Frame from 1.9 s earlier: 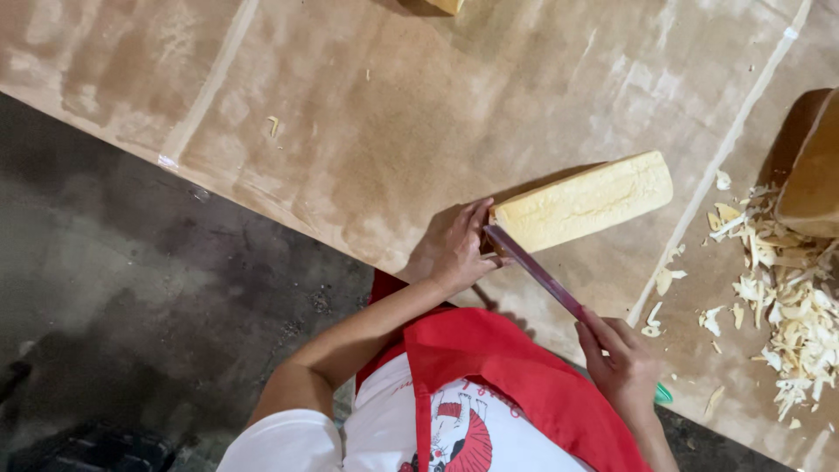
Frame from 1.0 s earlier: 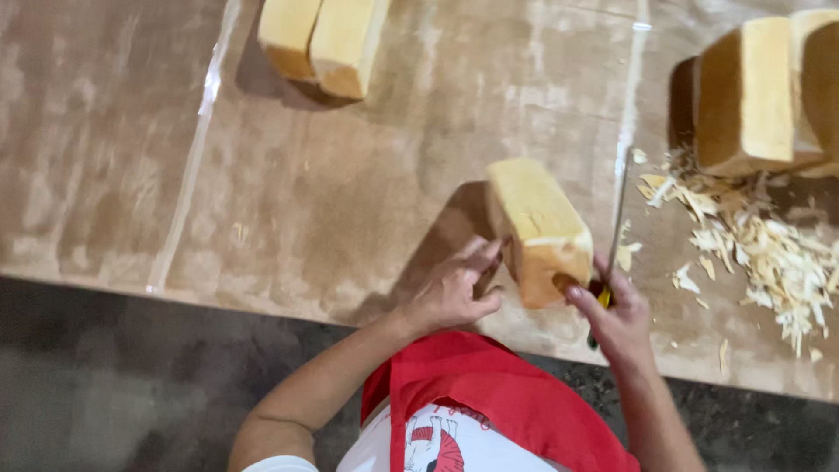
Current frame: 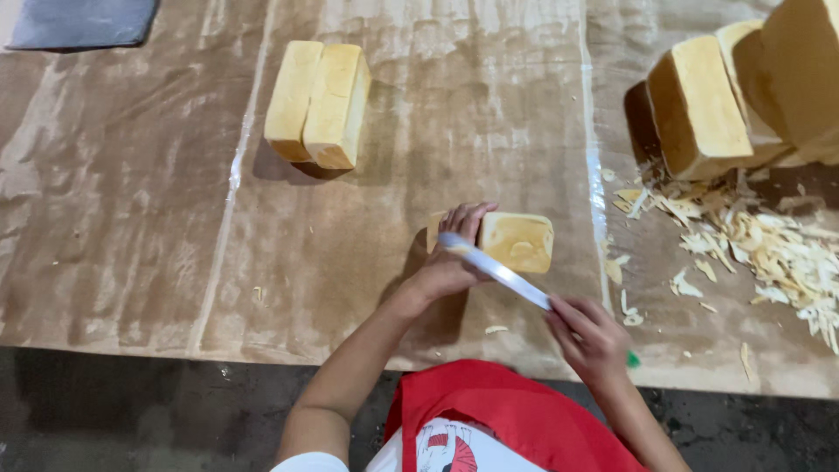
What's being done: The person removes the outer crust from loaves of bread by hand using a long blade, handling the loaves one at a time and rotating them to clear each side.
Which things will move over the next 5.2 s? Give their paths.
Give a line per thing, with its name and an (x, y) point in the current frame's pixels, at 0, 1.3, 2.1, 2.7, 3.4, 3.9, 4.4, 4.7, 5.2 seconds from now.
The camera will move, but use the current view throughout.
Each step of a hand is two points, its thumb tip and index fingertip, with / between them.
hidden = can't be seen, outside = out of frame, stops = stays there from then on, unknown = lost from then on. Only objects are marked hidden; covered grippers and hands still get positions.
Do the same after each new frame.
long knife with green and yellow handle: (531, 294) (626, 242) (675, 264) (648, 286) (640, 343) (631, 352) (596, 334) (580, 325) (457, 359)
pale golden loaf of bread: (505, 241) (514, 259) (532, 264) (521, 274) (521, 266) (517, 266) (439, 153) (355, 141) (359, 117)
left hand: (513, 274)/(494, 202) (431, 240)/(436, 241) (463, 285)/(448, 241) (465, 320)/(444, 236) (508, 294)/(513, 251) (540, 291)/(554, 260) (436, 162)/(427, 140) (382, 169)/(357, 122) (316, 76)/(309, 59)
right hand: (555, 312)/(558, 296) (607, 267)/(601, 257) (620, 288)/(613, 282) (628, 309)/(625, 301) (649, 363)/(662, 347) (646, 379)/(658, 362) unknown

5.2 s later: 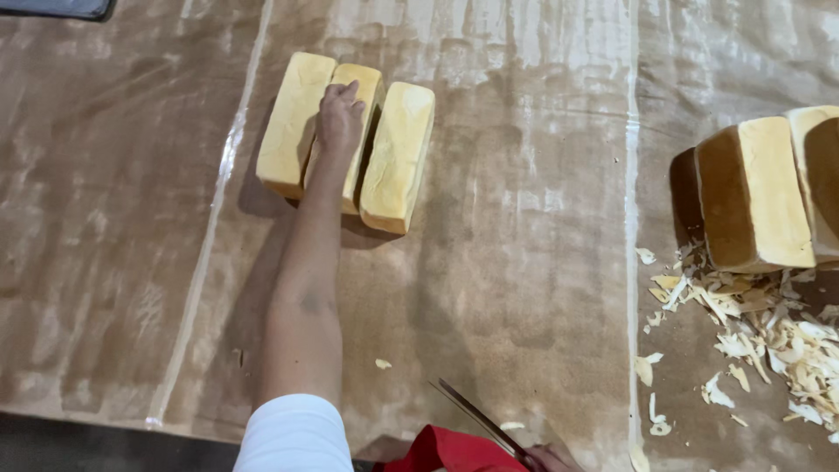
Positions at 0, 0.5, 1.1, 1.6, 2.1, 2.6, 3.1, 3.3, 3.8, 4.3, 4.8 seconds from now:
long knife with green and yellow handle: (496, 433) (617, 428) (727, 417) outside outside (773, 439) (751, 432) outside (823, 423) (756, 415) (651, 471)
golden loaf of bread with a browner side: (754, 197) (754, 197) (754, 197) (748, 195) (724, 377) (734, 387) (732, 382) (730, 379) (721, 347) (651, 395) (661, 404)
left hand: (361, 106)/(356, 86) (387, 102)/(391, 108) (686, 271)/(762, 242) (718, 224)/(801, 185) (712, 417)/(720, 331) (721, 434)/(728, 351) (726, 434)/(738, 354) (726, 431)/(738, 344) (656, 306)/(673, 262) (509, 370)/(508, 337) (559, 382)/(579, 362)
right hand: (521, 454)/(518, 441) (622, 449)/(622, 439) (740, 421)/(739, 411) outside (835, 469)/outside outside outside outside (772, 434)/(779, 405) (737, 407)/(742, 389) outside/(663, 449)

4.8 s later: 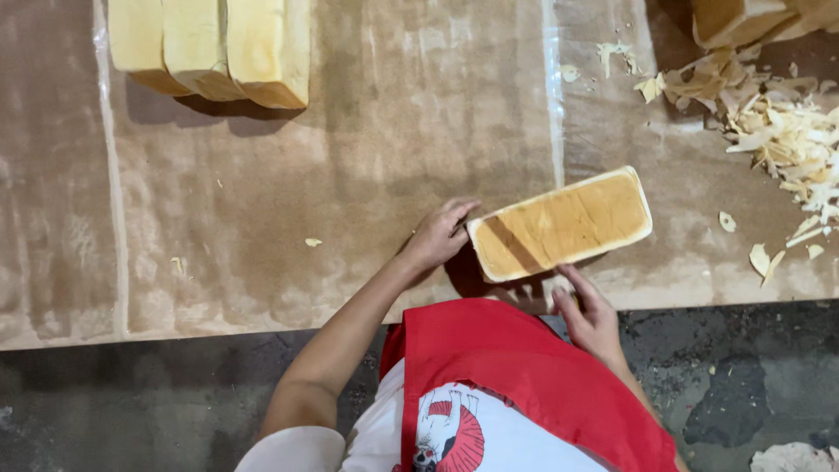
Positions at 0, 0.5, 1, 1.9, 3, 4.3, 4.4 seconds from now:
long knife with green and yellow handle: (557, 288) (690, 164) (629, 242) (645, 249) (626, 274) (532, 240) (549, 265)
golden loaf of bread with a browner side: (560, 224) (582, 188) (615, 175) (587, 187) (581, 182) (534, 184) (534, 184)
left hand: (463, 228)/(480, 204) (572, 248)/(541, 139) (597, 222)/(569, 116) (552, 211)/(543, 128) (562, 234)/(558, 121) (472, 251)/(472, 224) (453, 232)/(454, 209)
right hand: (565, 292)/(568, 267) (638, 209)/(645, 183) (638, 266)/(651, 245) (625, 204)/(641, 172) (633, 289)/(647, 267) (543, 256)/(536, 237) (556, 273)/(550, 253)

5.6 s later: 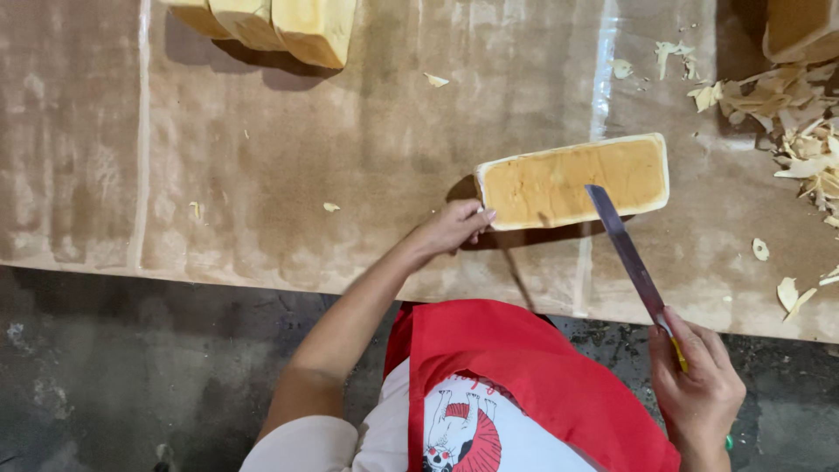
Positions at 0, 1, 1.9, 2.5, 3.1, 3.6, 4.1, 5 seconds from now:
long knife with green and yellow handle: (648, 295) (609, 293) (598, 276) (619, 279) (674, 325) (690, 336) (674, 322) (684, 333)
golden loaf of bread with a browner side: (572, 182) (577, 195) (577, 195) (577, 195) (582, 193) (579, 194) (575, 193) (583, 197)
left hand: (484, 213)/(473, 229) (511, 200)/(506, 197) (494, 168)/(492, 163) (492, 156)/(486, 160) (577, 220)/(591, 209) (584, 226)/(575, 221) (569, 221)/(586, 211) (575, 228)/(597, 218)
right hand: (656, 330)/(669, 315) (621, 320)/(629, 298) (606, 299)/(613, 278) (632, 308)/(643, 287) (684, 351)/(696, 335) (696, 368)/(712, 344) (683, 348)/(692, 329) (689, 357)/(704, 336)

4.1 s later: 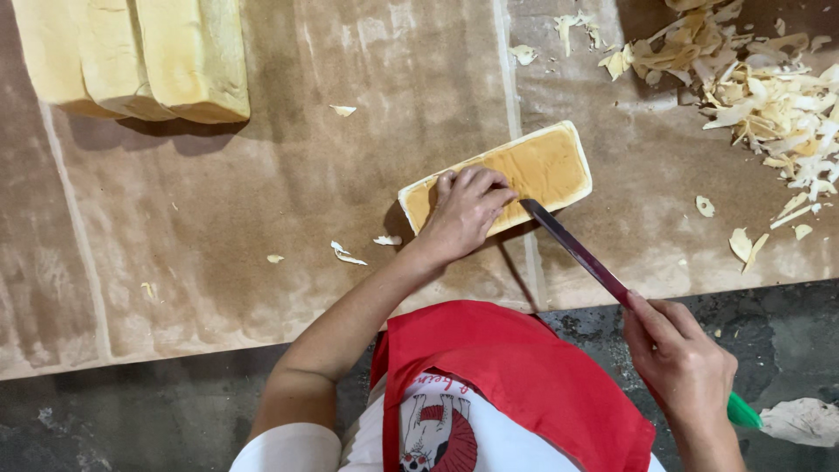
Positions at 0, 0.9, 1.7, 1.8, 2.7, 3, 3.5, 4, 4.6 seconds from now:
long knife with green and yellow handle: (616, 291) (630, 299) (659, 262) (656, 237) (518, 269) (530, 293) (535, 322) (598, 211) (632, 205)
golden loaf of bread with a browner side: (496, 184) (504, 186) (516, 185) (500, 197) (463, 247) (460, 248) (469, 231) (492, 209) (515, 212)
left hand: (499, 211)/(513, 197) (507, 217)/(525, 202) (512, 248)/(443, 131) (501, 256)/(429, 144) (471, 290)/(423, 199) (470, 292)/(425, 203) (469, 271)/(428, 177) (455, 229)/(468, 185) (340, 194)/(282, 161)
right hand: (630, 315)/(634, 295) (640, 322)/(648, 299) (664, 294)/(676, 276) (647, 290)/(661, 265) (531, 288)/(539, 262) (539, 305)/(546, 280) (547, 323)/(552, 302) (563, 246)/(559, 217) (608, 220)/(605, 210)

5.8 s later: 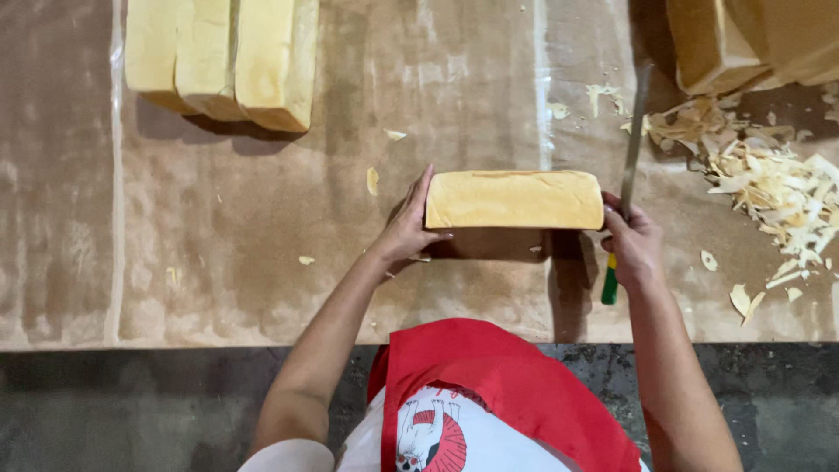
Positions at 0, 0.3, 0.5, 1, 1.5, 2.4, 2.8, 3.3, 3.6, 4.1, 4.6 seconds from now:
long knife with green and yellow handle: (627, 190) (600, 264) (594, 275) (587, 268) (596, 262) (570, 271) (639, 225) (621, 93) (574, 210) (392, 208) (574, 212)
golden loaf of bread with a browner side: (514, 201) (516, 198) (515, 198) (515, 197) (518, 197) (515, 200) (531, 213) outside outside outside outside
left hand: (452, 230)/(429, 156) (463, 207)/(465, 182) (476, 215)/(484, 195) (479, 214)/(487, 198) (491, 186)/(492, 186) (420, 201)/(419, 187) (450, 193)/(447, 192) (199, 7)/outside (95, 23)/outside (294, 82)/(233, 28) (539, 3)/outside
right hand: (605, 207)/(604, 195) (613, 286)/(619, 266) (601, 289)/(601, 270) (592, 281)/(596, 262) (600, 273)/(604, 258) (578, 282)/(582, 263) (621, 224)/(600, 238) (582, 138)/(572, 108) (570, 237)/(574, 218) (423, 224)/(416, 217) (577, 224)/(583, 218)

